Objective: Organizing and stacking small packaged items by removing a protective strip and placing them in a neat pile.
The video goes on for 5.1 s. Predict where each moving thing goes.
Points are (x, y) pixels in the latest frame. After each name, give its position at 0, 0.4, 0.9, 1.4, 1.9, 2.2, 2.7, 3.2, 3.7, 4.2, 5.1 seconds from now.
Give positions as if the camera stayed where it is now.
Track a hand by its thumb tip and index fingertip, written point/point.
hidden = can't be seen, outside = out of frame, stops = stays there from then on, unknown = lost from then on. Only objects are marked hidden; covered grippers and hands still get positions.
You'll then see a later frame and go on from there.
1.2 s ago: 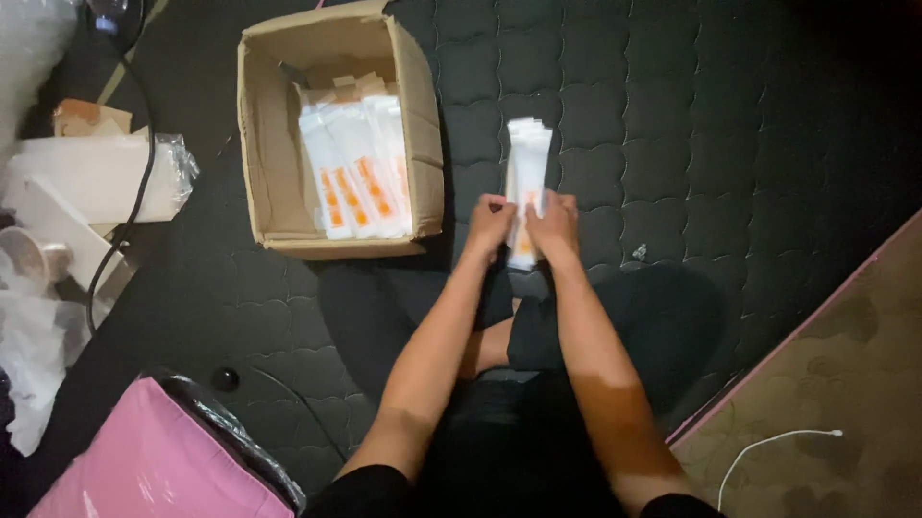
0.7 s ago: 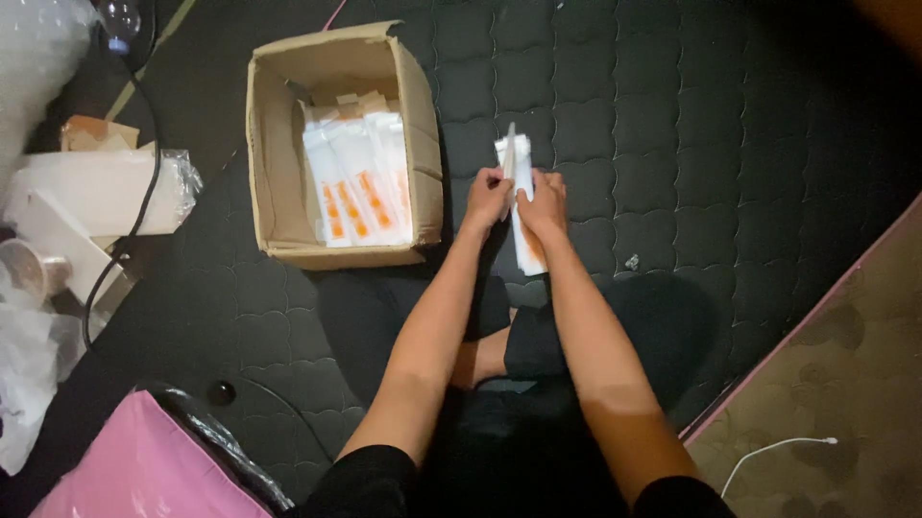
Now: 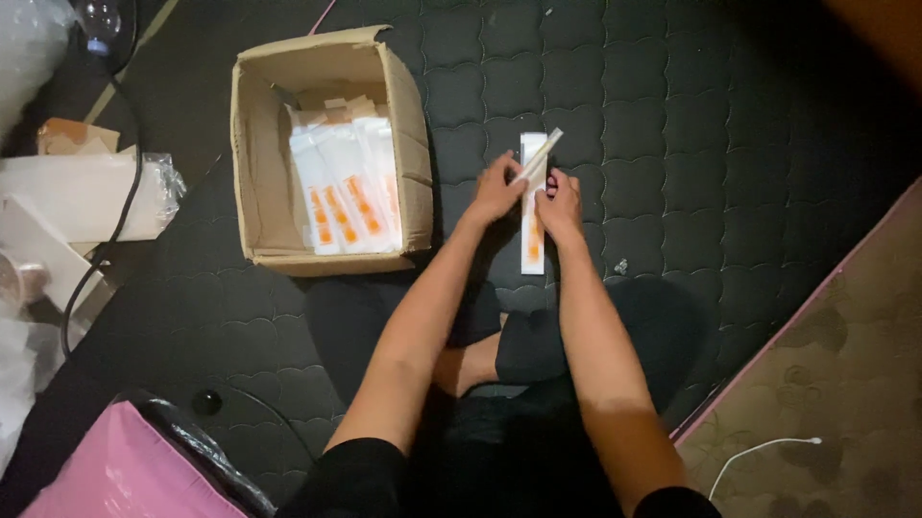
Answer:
stack of white sleeves with orange print: (533, 204) (535, 197) (530, 186) stops
small clear-wrapped packet with orange print: (537, 157) (524, 159) (525, 168) (502, 152) stops
single translucent sleeve with orange print: hidden hidden hidden hidden hidden (350, 155) (384, 241) (466, 277) (478, 276) (478, 263) (510, 278)
left hand: (524, 184)/(519, 175) (501, 156)/(500, 140) (510, 183)/(508, 144) (311, 106)/(311, 100) (345, 126)/(346, 110) (329, 115)/(333, 98) (363, 233)/(364, 233) (422, 270)/(421, 271) (409, 273)/(410, 273) (415, 261)/(416, 261) (467, 326)/(469, 314)
right hand: (539, 192)/(553, 171) (541, 191)/(550, 164) (562, 183)/(587, 159) (325, 149)/(319, 130) (374, 141)/(380, 138) (346, 132)/(335, 133) (377, 243)/(376, 232) (489, 279)/(490, 270) (539, 274)/(541, 263) (545, 262)/(546, 252) (533, 238)/(539, 225)

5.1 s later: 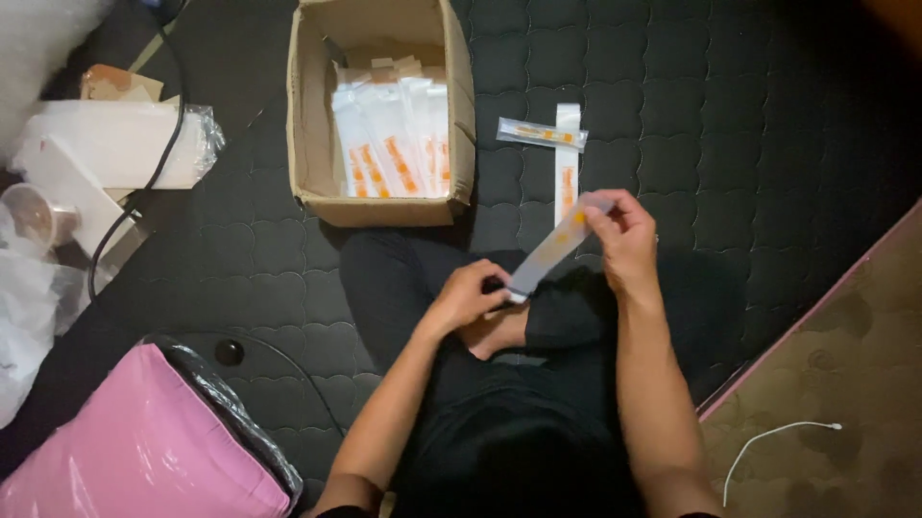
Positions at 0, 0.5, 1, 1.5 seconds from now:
single translucent sleeve with orange print: (553, 249) (541, 239) (529, 232) (535, 238)
left hand: (504, 297)/(506, 285) (544, 206)/(547, 204) (532, 155)/(532, 160) (546, 162)/(545, 165)
right hand: (583, 209)/(588, 196) (537, 223)/(553, 192) (528, 293)/(543, 259) (531, 299)/(538, 281)

